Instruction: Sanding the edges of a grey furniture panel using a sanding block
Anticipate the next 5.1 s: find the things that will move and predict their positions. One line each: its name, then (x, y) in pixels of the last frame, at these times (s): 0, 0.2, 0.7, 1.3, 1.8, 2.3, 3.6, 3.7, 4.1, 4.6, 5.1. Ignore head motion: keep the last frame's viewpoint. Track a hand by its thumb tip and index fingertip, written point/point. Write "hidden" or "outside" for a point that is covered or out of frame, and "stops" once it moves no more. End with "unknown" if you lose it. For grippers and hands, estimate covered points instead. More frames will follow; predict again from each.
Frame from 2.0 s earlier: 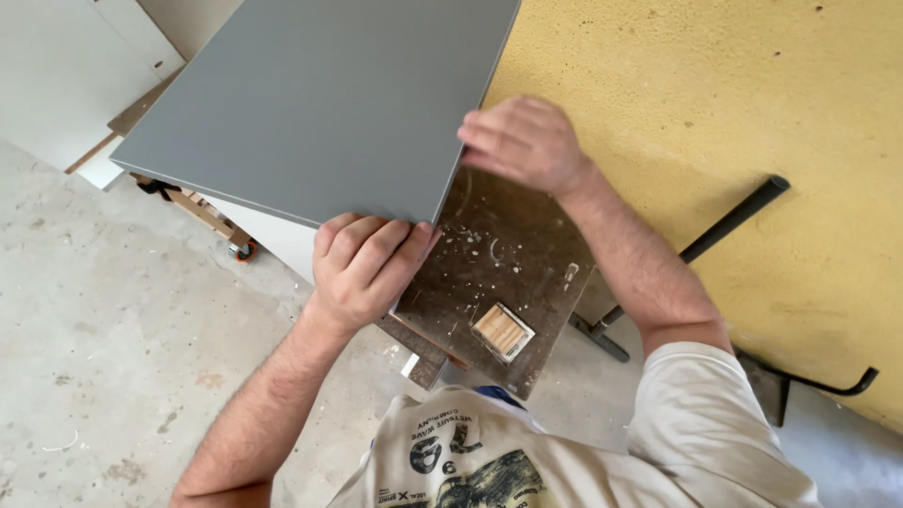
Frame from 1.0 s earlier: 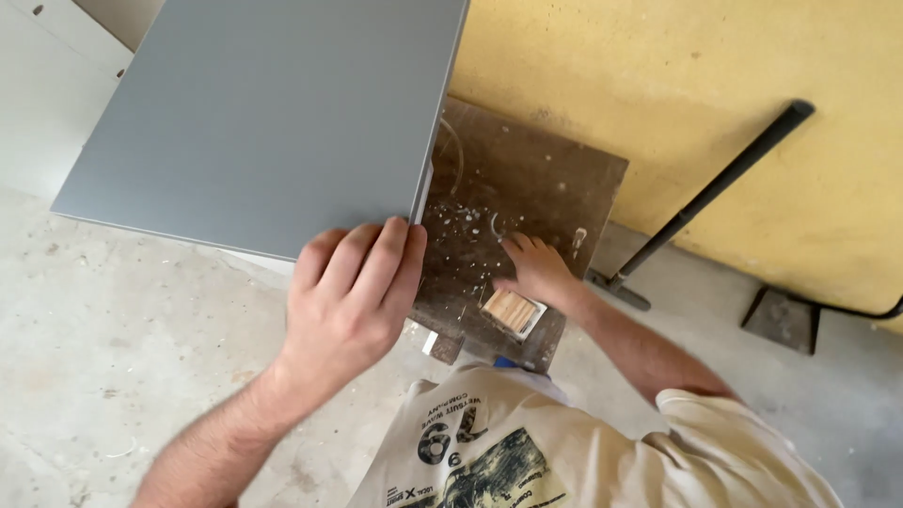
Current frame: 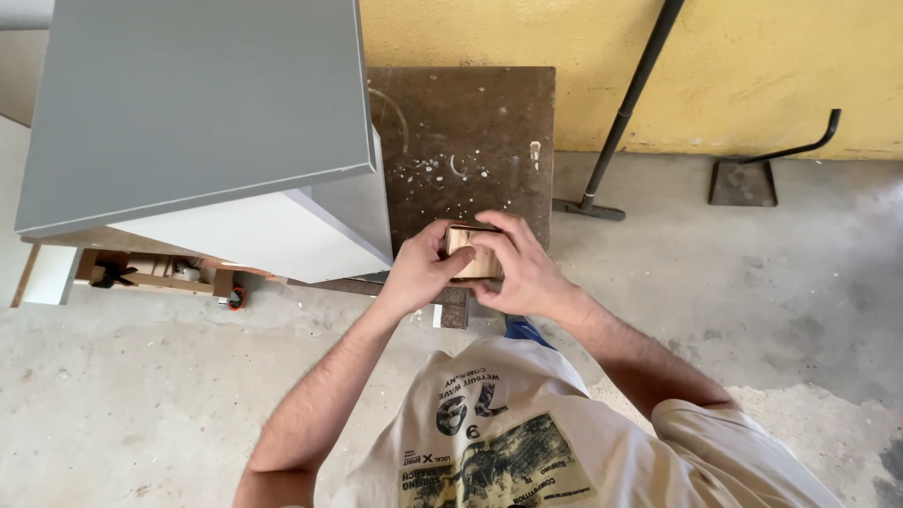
wooden sanding block wrapped in sandpaper: (474, 254) (463, 267) (427, 215) (373, 77) outside outside (371, 72) (370, 62) (369, 122) (363, 147) (364, 127)
left hand: (470, 254)/(467, 228) (464, 264)/(463, 237) (284, 87)/(296, 84) (299, 60)/(315, 29) (302, 59)/(319, 24) (307, 47)/(317, 10) (298, 68)/(311, 22) (304, 76)/(316, 32) (300, 71)/(314, 28) (301, 71)/(312, 25) (311, 69)/(320, 29)
right hand: (479, 283)/(472, 241) (452, 289)/(451, 254) (463, 198)/(450, 181) (377, 147)/(383, 101) outside outside (387, 144)/(390, 106) (380, 125)/(382, 79) (383, 147)/(380, 102) (389, 158)/(385, 121) (396, 124)/(383, 111)

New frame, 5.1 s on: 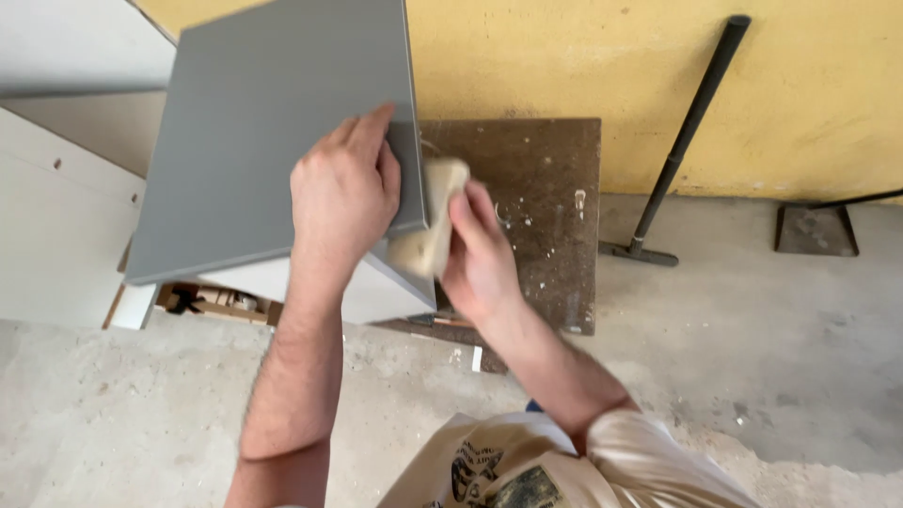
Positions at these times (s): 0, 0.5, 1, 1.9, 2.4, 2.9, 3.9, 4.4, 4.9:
wooden sanding block wrapped in sandpaper: (430, 216) (422, 58) (416, 32) (432, 133) (433, 217) (434, 228) (430, 92) (418, 3) (426, 83)
right hand: (453, 194)/(441, 181) (435, 20)/(427, 22) outside (443, 108)/(432, 104) (452, 207)/(434, 194) (456, 219)/(434, 200) (426, 58)/(420, 52) outside (421, 53)/(425, 35)

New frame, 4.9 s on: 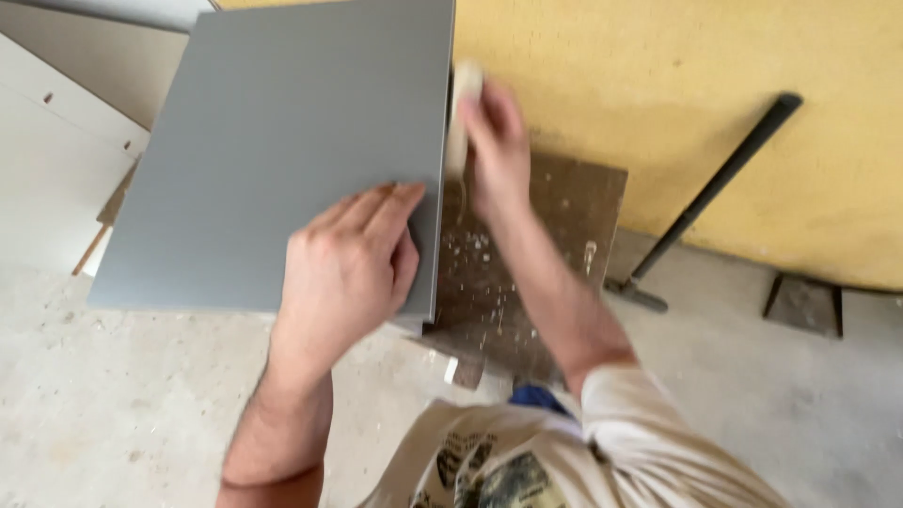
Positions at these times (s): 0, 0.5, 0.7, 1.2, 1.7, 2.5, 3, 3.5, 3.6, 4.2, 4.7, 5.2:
wooden sanding block wrapped in sandpaper: (461, 120) (448, 282) (444, 282) (466, 101) (502, 248) (528, 294) stops
left hand: (402, 227)/(419, 189) (386, 234)/(413, 190) (387, 238)/(411, 196) (397, 234)/(422, 195) (388, 207)/(418, 168) (385, 215)/(417, 183) (383, 225)/(415, 183) (380, 234)/(397, 187) (382, 234)/(397, 184) (383, 229)/(398, 184) outside/(556, 364) (434, 337)/(463, 344)
right hand: (464, 103)/(472, 76) (448, 275)/(459, 241) (449, 275)/(456, 238) (466, 82)/(469, 65) (489, 250)/(494, 252) (455, 228)/(407, 136) outside/(467, 9) (426, 74)/(419, 89) (426, 114)/(418, 125) (453, 380)/(389, 367) (629, 447)/(561, 329) (435, 325)/(413, 289)

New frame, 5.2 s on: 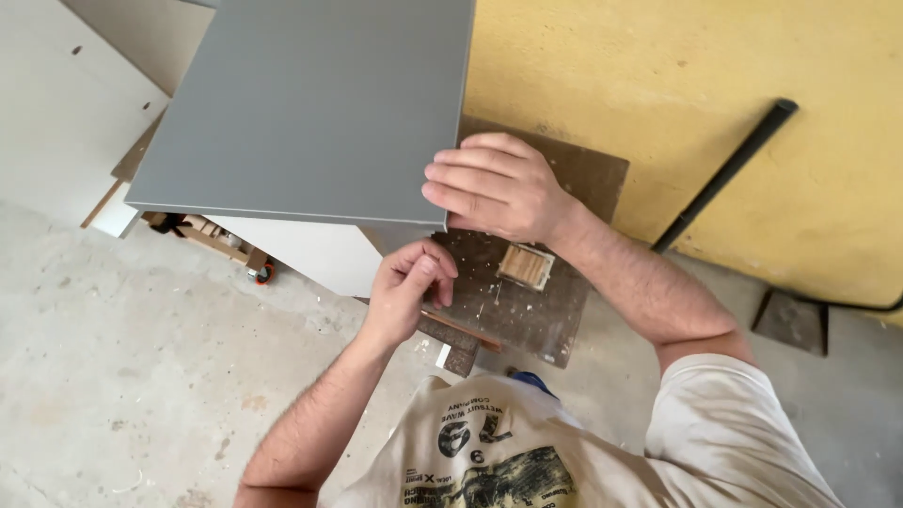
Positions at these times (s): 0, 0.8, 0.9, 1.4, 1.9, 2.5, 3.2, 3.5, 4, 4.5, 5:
left hand: (433, 255)/(458, 270) (434, 212)/(450, 248) (435, 213)/(450, 249) (438, 223)/(436, 248) (443, 219)/(419, 255) (446, 229)/(453, 260) (453, 277)/(447, 294) (373, 169)/(366, 158) (351, 162)/(356, 137) (344, 160)/(343, 133) (375, 278)/(370, 274)
right hand: (437, 227)/(419, 192) outside (463, 2)/outside (439, 203)/(428, 197) outside (459, 89)/(456, 32) outside outside (451, 25)/(439, 36) (414, 213)/(416, 224) (479, 307)/(469, 307)

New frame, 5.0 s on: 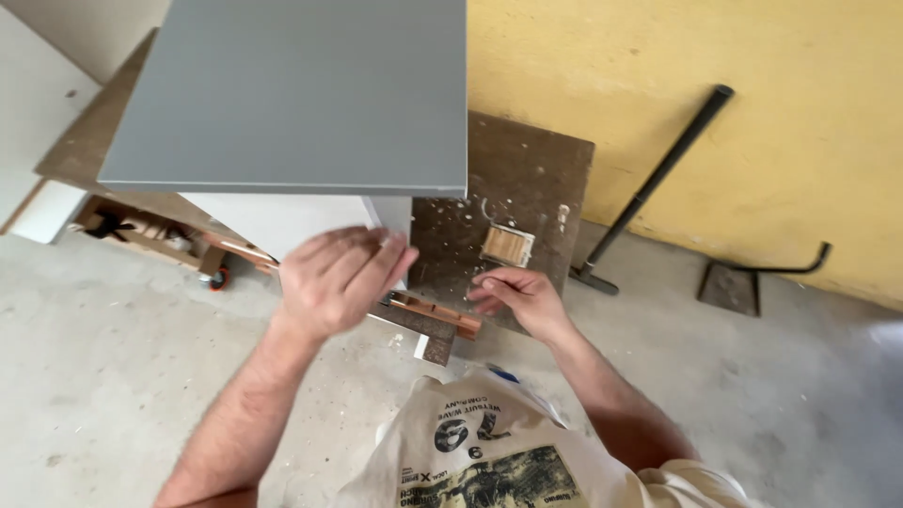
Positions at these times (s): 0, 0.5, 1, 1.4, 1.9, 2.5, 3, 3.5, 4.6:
wooden sanding block wrapped in sandpaper: (506, 246) (505, 240) (504, 235) (496, 223) (438, 247) (432, 198) (431, 182) (437, 197) (457, 187)
left hand: (403, 249)/(399, 245) (459, 248)/(450, 260) (463, 269)/(458, 270) (439, 262)/(432, 246) (403, 151)/(421, 152) (443, 148)/(427, 140) stops
right hand: (485, 282)/(475, 283) (495, 226)/(490, 214) (501, 263)/(503, 227) (498, 240)/(502, 217) (427, 271)/(467, 242) (418, 221)/(457, 199) (416, 202)/(458, 184) (412, 224)/(451, 204) (425, 211)/(468, 195)

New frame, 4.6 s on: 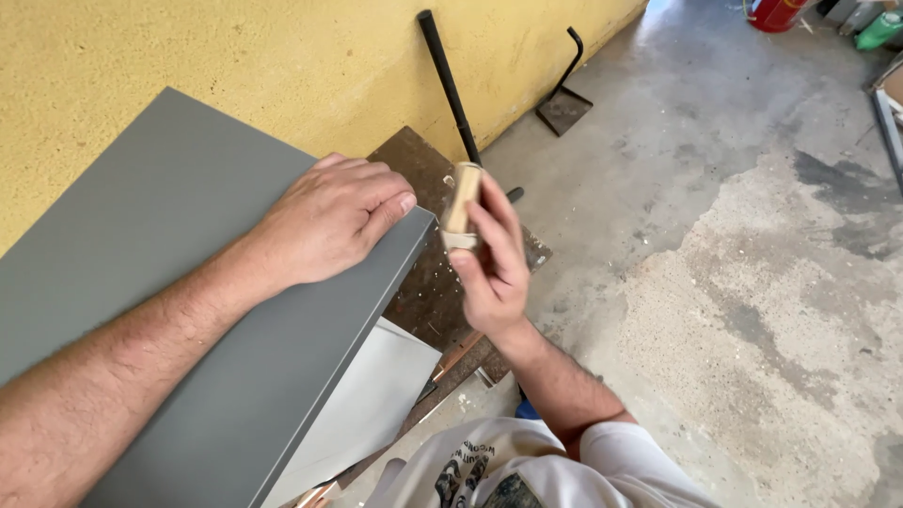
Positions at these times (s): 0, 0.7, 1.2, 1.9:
wooden sanding block wrapped in sandpaper: (461, 207) (445, 218) (473, 245) (480, 248)
left hand: (413, 197)/(388, 219) (412, 195)/(395, 214) (411, 195)/(397, 215) (449, 223)/(436, 166)
right hand: (456, 253)/(470, 204) (441, 260)/(452, 216) (469, 283)/(482, 244) (487, 266)/(476, 241)

